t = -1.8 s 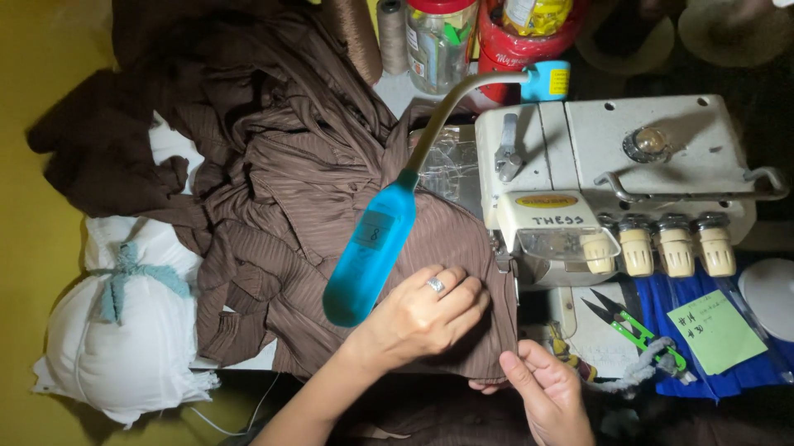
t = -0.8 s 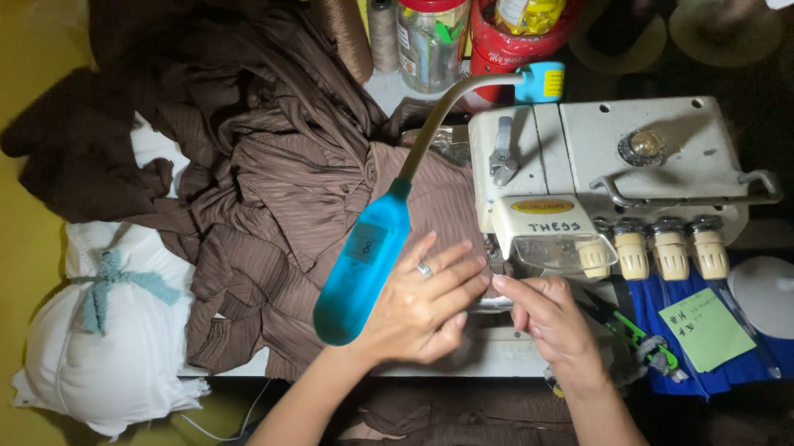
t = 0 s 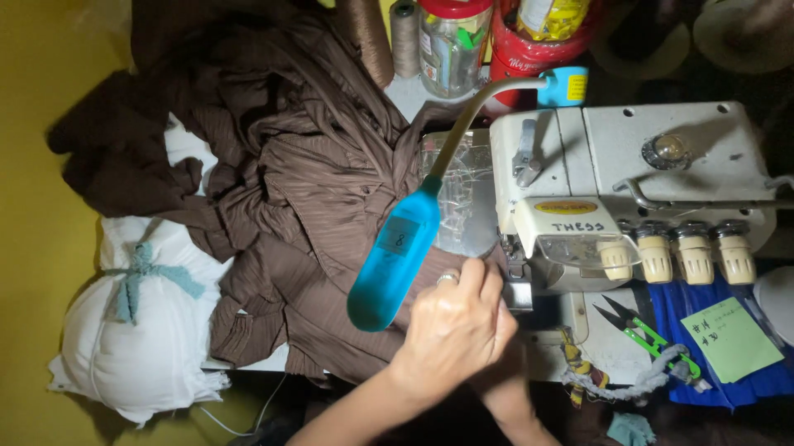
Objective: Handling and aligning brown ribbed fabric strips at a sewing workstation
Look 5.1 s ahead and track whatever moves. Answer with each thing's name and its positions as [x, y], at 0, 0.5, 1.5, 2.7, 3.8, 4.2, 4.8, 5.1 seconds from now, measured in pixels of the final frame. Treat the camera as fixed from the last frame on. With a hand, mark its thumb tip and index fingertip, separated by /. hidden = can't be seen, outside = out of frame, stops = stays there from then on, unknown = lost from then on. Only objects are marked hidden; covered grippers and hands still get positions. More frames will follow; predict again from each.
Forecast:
brown ribbed fabric garment: [428, 285] [446, 306] [454, 338] [450, 363] [445, 344] [452, 339] [445, 344] [449, 347]
left hand: [503, 302]/[488, 276] [523, 346]/[523, 285] outside/[381, 432] outside [494, 394]/[485, 386] [346, 334]/[356, 322] [394, 309]/[450, 373] [446, 387]/[451, 380]
right hand: [474, 351]/[478, 344] [498, 402]/[500, 358] [473, 402]/[467, 379] outside [487, 402]/[494, 345] [554, 358]/[547, 351] [482, 375]/[478, 366] [483, 402]/[479, 395]

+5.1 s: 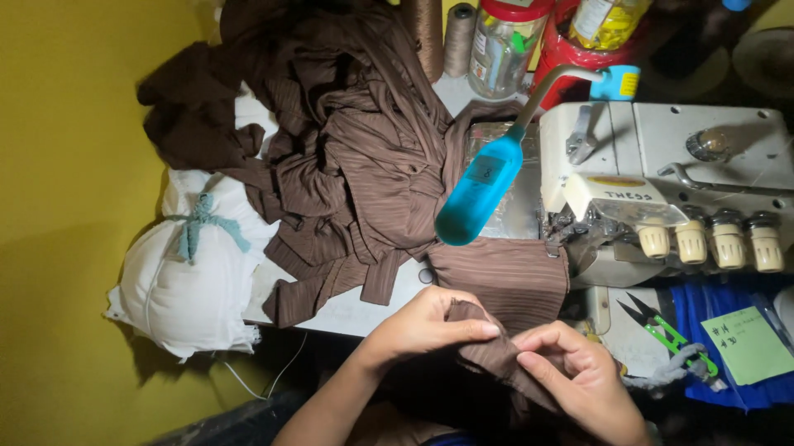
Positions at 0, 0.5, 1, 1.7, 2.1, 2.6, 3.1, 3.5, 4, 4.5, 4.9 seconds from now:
brown ribbed fabric garment: [496, 304] [516, 288] [509, 299] [519, 292] [525, 299] [532, 309] [497, 304] [497, 302] [502, 307] [487, 299] [499, 301]
left hand: [495, 333]/[497, 331] [539, 338]/[542, 313] [524, 338]/[505, 330] [527, 351]/[525, 351] unknown
right hand: [523, 356]/[519, 350] [585, 394]/[582, 386] [646, 422]/[638, 362] [577, 408]/[556, 344] unknown

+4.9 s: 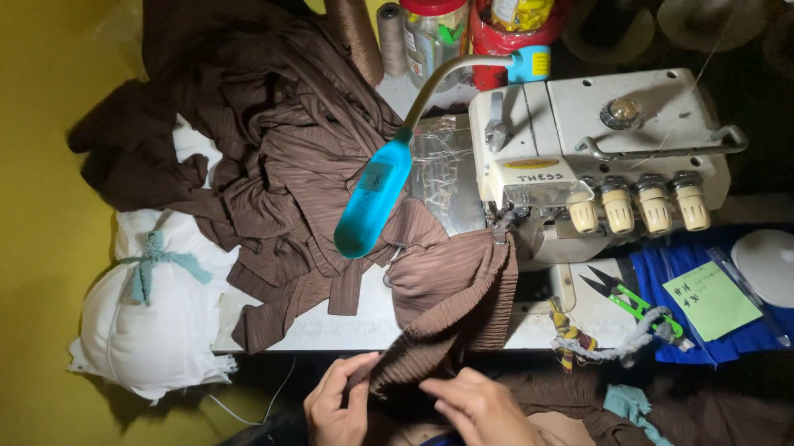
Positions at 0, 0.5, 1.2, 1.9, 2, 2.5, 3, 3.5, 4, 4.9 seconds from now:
brown ribbed fabric garment: [453, 297] [454, 310] [464, 316] [465, 310] [464, 303] [451, 268] [437, 249] [443, 248] [444, 274] [445, 275]
left hand: [361, 372]/[374, 358] [430, 432]/[449, 413] [489, 418]/[493, 411] [394, 350]/[408, 321] [411, 341]/[429, 323] [399, 275]/[389, 254] [403, 204]/[375, 218] [465, 330]/[466, 316] [488, 396]/[491, 382] [479, 407]/[486, 403]
right hand: [440, 402]/[427, 381] [518, 327]/[513, 301] [497, 418]/[485, 389] [486, 414]/[474, 398] [488, 404]/[480, 391] [496, 351]/[493, 336] [507, 279]/[522, 259] [482, 346]/[483, 332] [543, 364]/[487, 350] [507, 407]/[499, 377]

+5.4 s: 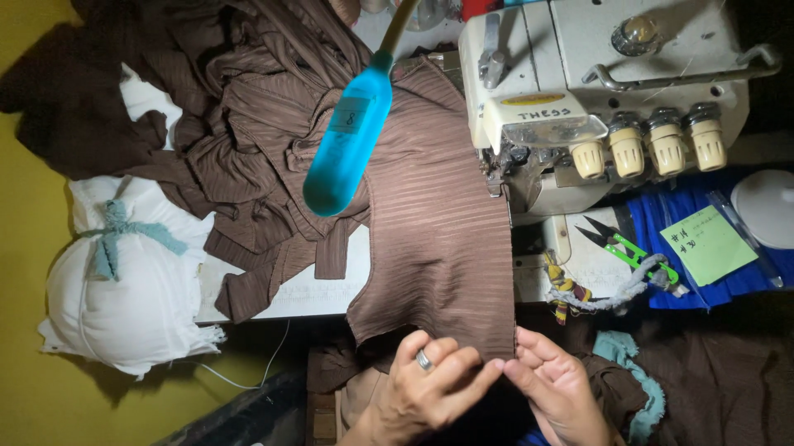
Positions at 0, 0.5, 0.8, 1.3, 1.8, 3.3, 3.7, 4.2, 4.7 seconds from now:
brown ribbed fabric garment: [434, 229] [432, 209] [424, 177] [412, 141] [391, 121] [456, 240] [441, 246] [448, 241] [450, 236]
left hand: [484, 372]/[501, 366] [467, 271]/[453, 222] [457, 215]/[451, 182] [473, 212]/[474, 195] [460, 154]/[453, 143] [428, 216]/[436, 176] [357, 220]/[352, 204] [534, 344]/[537, 297] [541, 329]/[556, 321]
right hand: [510, 366]/[502, 328] [498, 373]/[494, 352] [484, 312]/[486, 291] [494, 234]/[486, 211] [508, 235]/[492, 217] [445, 338]/[451, 340] [535, 377]/[531, 368] [533, 332]/[544, 320] [560, 285]/[538, 310]

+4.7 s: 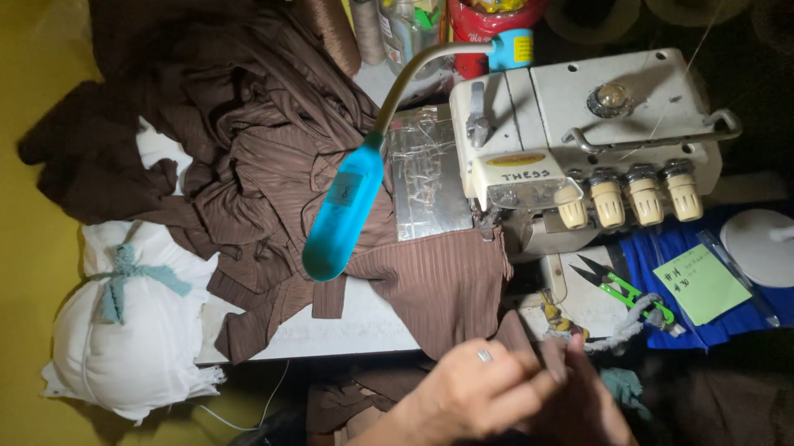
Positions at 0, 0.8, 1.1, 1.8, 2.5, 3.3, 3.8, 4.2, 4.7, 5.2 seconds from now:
brown ribbed fabric garment: [447, 285] [445, 276] [444, 276] [440, 270] [437, 269] [433, 271] [441, 268] [443, 272] [428, 263] [428, 262]
left hand: [536, 380]/[551, 372] [539, 364]/[514, 354] [524, 343]/[521, 339] [483, 319]/[510, 314] [499, 324]/[484, 276] [371, 174]/[370, 170] [435, 245]/[438, 195] [449, 237]/[459, 216] [469, 353]/[456, 290] [428, 258]/[440, 251]
right hand: [553, 335]/[534, 358] [540, 386]/[542, 355] [551, 351]/[539, 345] [526, 320]/[509, 314] [515, 316]/[510, 316] [489, 358]/[493, 367] [486, 349]/[489, 357] [481, 328]/[483, 332] [484, 305]/[482, 307] [478, 238]/[481, 254]

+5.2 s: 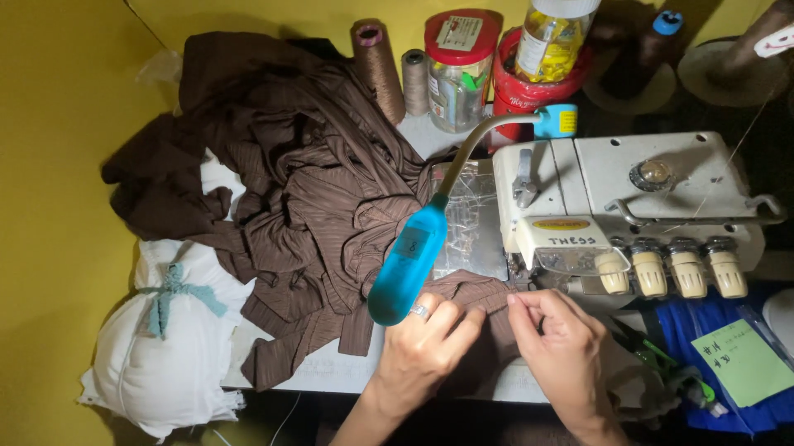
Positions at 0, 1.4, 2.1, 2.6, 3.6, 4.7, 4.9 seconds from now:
brown ribbed fabric garment: [465, 316] [471, 321] [469, 316] [480, 318] [479, 328] stops
left hand: [468, 313]/[479, 307] [521, 324]/[521, 308] [515, 343]/[525, 303] [454, 333]/[493, 317] [499, 403]/[516, 360] [521, 403]/[520, 395] [525, 403]/[514, 394]
right hand: [514, 297]/[517, 313] [535, 319]/[548, 294] [518, 371]/[514, 367] [529, 368]/[530, 365] [517, 409]/[520, 373] [525, 413]/[519, 396] [525, 414]/[524, 413]

